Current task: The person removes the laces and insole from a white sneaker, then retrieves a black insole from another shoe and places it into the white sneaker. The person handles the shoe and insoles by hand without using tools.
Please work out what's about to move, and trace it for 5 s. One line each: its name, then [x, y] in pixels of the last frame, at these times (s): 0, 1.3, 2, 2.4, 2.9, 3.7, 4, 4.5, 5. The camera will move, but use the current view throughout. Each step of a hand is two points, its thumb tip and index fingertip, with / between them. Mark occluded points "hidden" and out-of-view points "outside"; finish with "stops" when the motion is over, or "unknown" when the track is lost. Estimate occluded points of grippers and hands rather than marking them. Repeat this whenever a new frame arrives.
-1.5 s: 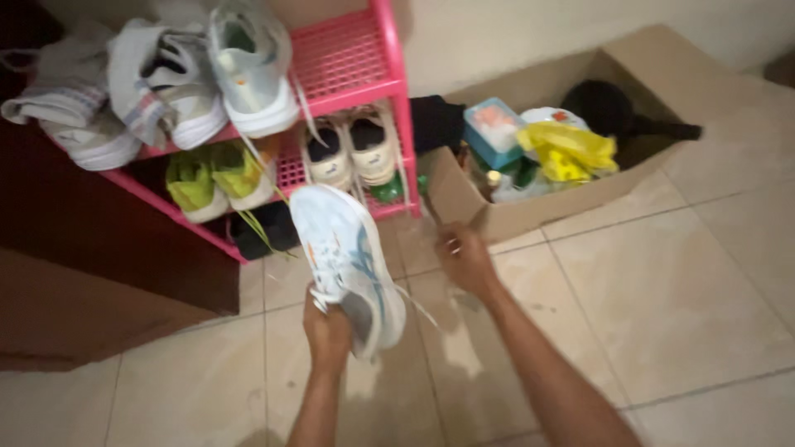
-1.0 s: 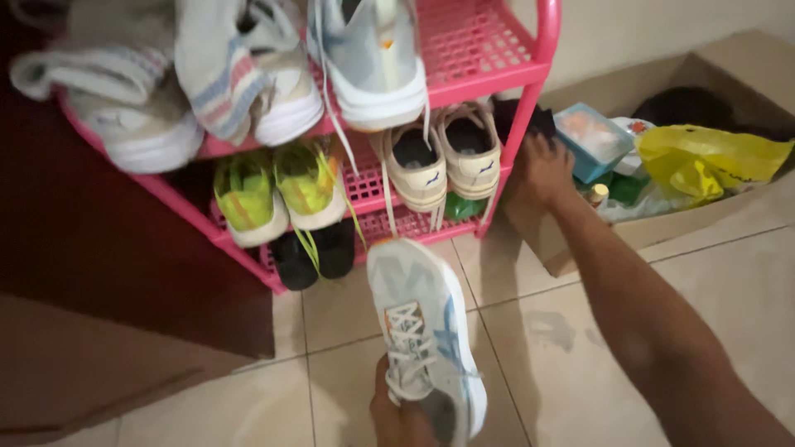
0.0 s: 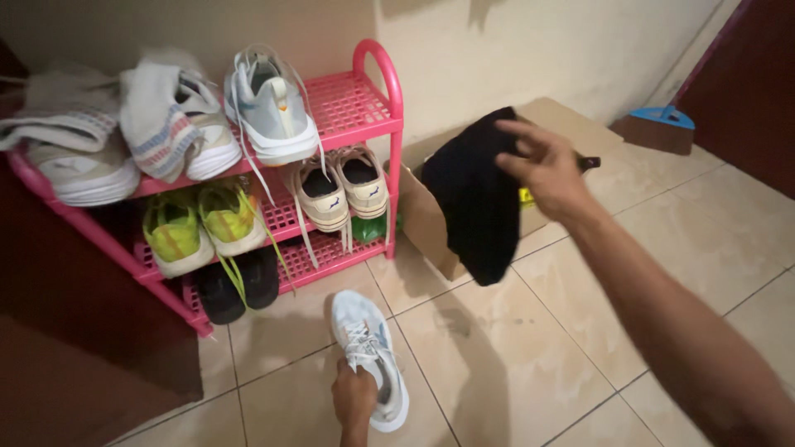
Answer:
white sneaker with blue stripes and orange toe: [369, 354] [360, 371] [360, 371] [360, 371] [360, 371] [374, 357] [532, 319] outside outside
black cloth: [475, 192] [493, 240] [469, 182] outside [400, 96] stops
white shoelace: [360, 345] [361, 363] [361, 363] [361, 363] [361, 363] hidden hidden outside outside
left hand: [359, 366]/[346, 359] [361, 238]/[364, 208] [370, 191]/[381, 176] [344, 16]/outside [358, 119]/[356, 98] [407, 398]/[401, 380] [549, 404]/[556, 384] outside outside
right hand: [498, 157]/[497, 118] [603, 212]/[603, 159] [578, 160]/[553, 149] [498, 14]/outside [467, 135]/[458, 129] [516, 313]/[506, 310] [634, 378]/[636, 365] outside outside

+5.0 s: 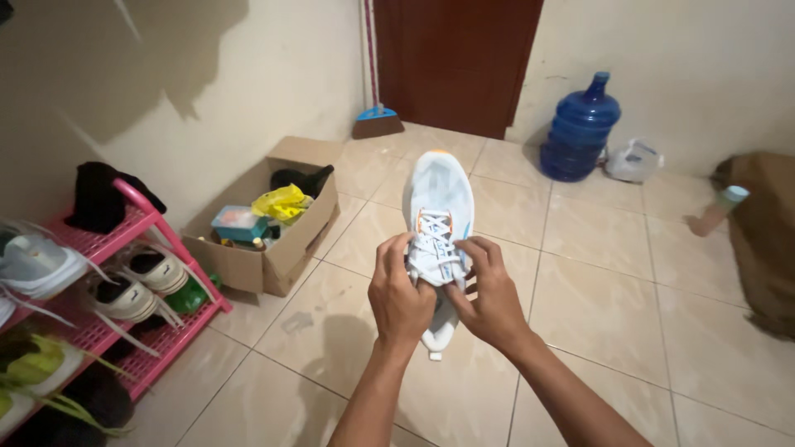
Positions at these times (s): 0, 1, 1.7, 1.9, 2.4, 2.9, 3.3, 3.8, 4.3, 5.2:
white sneaker with blue stripes and orange toe: [439, 236] [396, 231] [371, 218] [376, 215] [417, 221] [427, 275] [430, 285] [421, 199] [418, 190] [417, 215]
white shoelace: [435, 246] [395, 232] [370, 224] [375, 221] [408, 224] [427, 242] [424, 242] [417, 205] [409, 193] [452, 215]
left hand: [424, 260]/[410, 232] [385, 240]/[372, 243] [361, 240]/[349, 240] [363, 240]/[351, 239] [391, 241]/[386, 234] [414, 254]/[410, 239] [413, 248]/[415, 242] [404, 229]/[401, 222] [417, 230]/[417, 228] [413, 246]/[416, 211]
right hand: [450, 284]/[459, 242] [408, 248]/[411, 243] [398, 256]/[399, 240] [391, 252]/[387, 238] [414, 234]/[414, 239] [435, 232]/[428, 226] [433, 255]/[433, 233] [441, 254]/[458, 209] [435, 249]/[457, 202] [455, 240]/[447, 213]

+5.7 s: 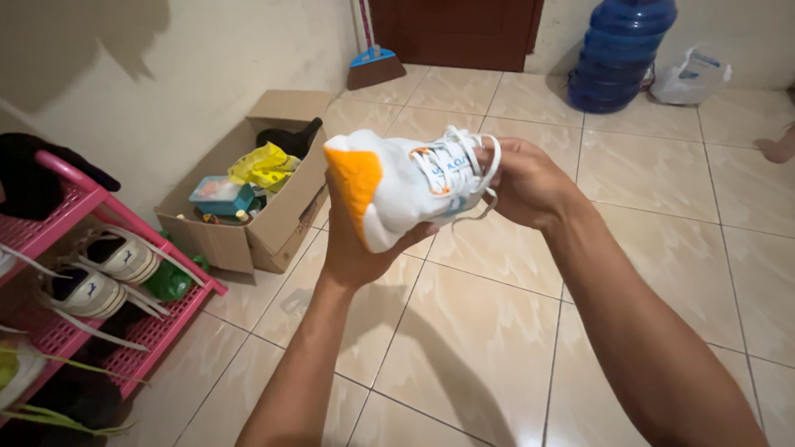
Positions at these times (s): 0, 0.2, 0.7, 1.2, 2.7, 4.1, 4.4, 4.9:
white sneaker with blue stripes and orange toe: [412, 184] [411, 180] [425, 179] [430, 180] [430, 158] [426, 172] stops
left hand: [437, 227]/[383, 157] [423, 234]/[353, 148] [411, 224]/[368, 157] [416, 226]/[376, 160] [401, 205]/[359, 166] [406, 214]/[360, 170] stops
right hand: [470, 142]/[464, 159] [479, 138]/[461, 147] [504, 132]/[480, 142] [487, 154]/[479, 155] [504, 141]/[502, 152] [508, 132]/[504, 144] [508, 134]/[506, 147] [508, 138]/[506, 149]

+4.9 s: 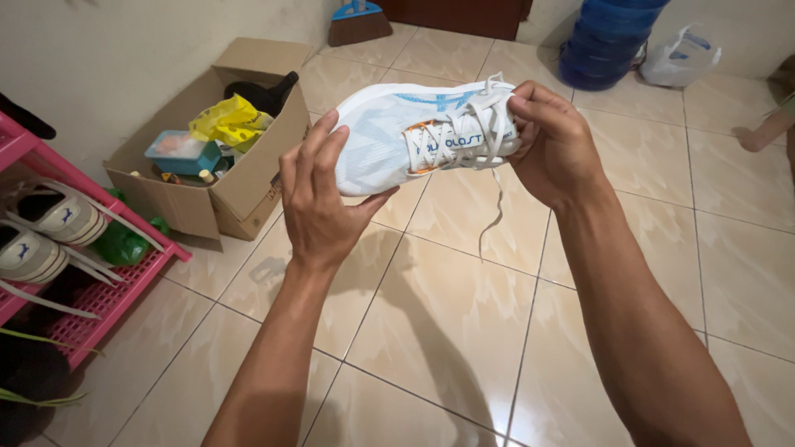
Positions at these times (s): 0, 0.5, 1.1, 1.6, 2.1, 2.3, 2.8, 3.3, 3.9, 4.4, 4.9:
white sneaker with blue stripes and orange toe: [420, 134] [421, 133] [416, 144] [413, 168] [421, 284] [411, 322] [394, 355] [398, 353] [389, 356] [386, 388] [386, 388]
white shoelace: [466, 134] [467, 136] [459, 143] [450, 163] [429, 277] [422, 314] [402, 341] [387, 353] [384, 346] [369, 401] outside
left hand: [397, 184]/[342, 126] [395, 181]/[340, 134] [390, 194]/[337, 140] [389, 214]/[341, 158] [405, 322]/[380, 279] [413, 344]/[383, 311] [390, 373]/[374, 345] [369, 340]/[366, 328] [365, 342]/[366, 327] [311, 391]/[298, 365] outside
right hand: [520, 97]/[516, 110] [525, 93]/[525, 117] [515, 105]/[504, 114] [492, 139]/[484, 132] [448, 266]/[448, 263] [436, 288]/[434, 290] [407, 316]/[399, 314] [389, 328]/[397, 327] [416, 332]/[418, 335] [332, 380]/[330, 362] outside

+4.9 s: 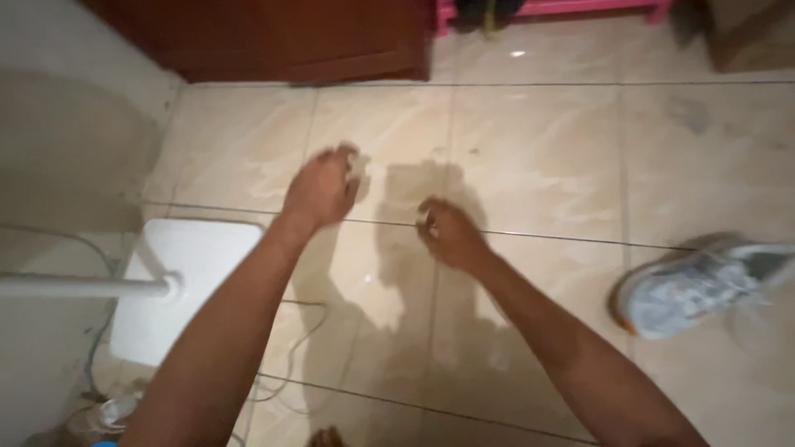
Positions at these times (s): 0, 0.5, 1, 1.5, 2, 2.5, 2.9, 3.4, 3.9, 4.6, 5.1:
white sneaker with blue stripes and orange toe: [696, 291] [696, 291] [696, 291] [696, 291] [696, 291] [699, 290] [671, 269] [679, 293] [667, 274] [660, 275] [663, 269]
white charging cable: [298, 341] [245, 312] [110, 245] [67, 243] [108, 266] hidden hidden hidden hidden hidden hidden
white shoelace: [711, 286] hidden hidden hidden hidden hidden [735, 255] [738, 284] [705, 272] [701, 263] [728, 277]
left hand: [352, 182]/[352, 156] [306, 346]/[297, 326] [236, 253]/[235, 241] [147, 260]/[154, 257] [123, 271]/[124, 282] [268, 150]/[261, 134] [442, 106]/[436, 97] [731, 256]/[764, 257] [700, 247]/[702, 252] [686, 224]/[712, 232] [678, 219]/[689, 225]
right hand: [420, 226]/[423, 215] [318, 275]/[323, 269] [196, 233]/[192, 221] [186, 196]/[184, 196] [351, 205]/[349, 210] [731, 245]/[736, 249] [777, 270]/[775, 256] [746, 286]/[768, 282] [707, 274]/[740, 268] [712, 247]/[719, 238] outside

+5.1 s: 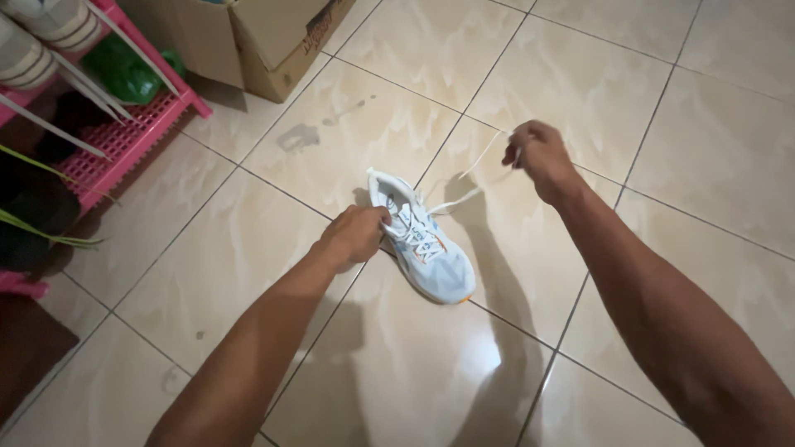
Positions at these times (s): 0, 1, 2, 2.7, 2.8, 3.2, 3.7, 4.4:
white sneaker with blue stripes and orange toe: [420, 242] [420, 242] [427, 221] [423, 234] [420, 231] [414, 218] [418, 215] [421, 210]
white shoelace: [441, 214] [421, 225] [410, 206] [402, 220] [419, 221] [425, 216] [427, 213] [441, 198]
left hand: [376, 231]/[386, 223] [417, 203]/[419, 206] [340, 164]/[345, 181] [296, 268]/[295, 249] [340, 244]/[337, 223] [412, 216]/[418, 190] [407, 205]/[416, 194] [392, 204]/[406, 190]
right hand: [517, 136]/[510, 141] [428, 213]/[438, 213] [447, 202]/[455, 210] [458, 215]/[444, 196] [446, 221]/[437, 203] [432, 214]/[437, 210] [449, 190]/[443, 198] [488, 167]/[479, 164]

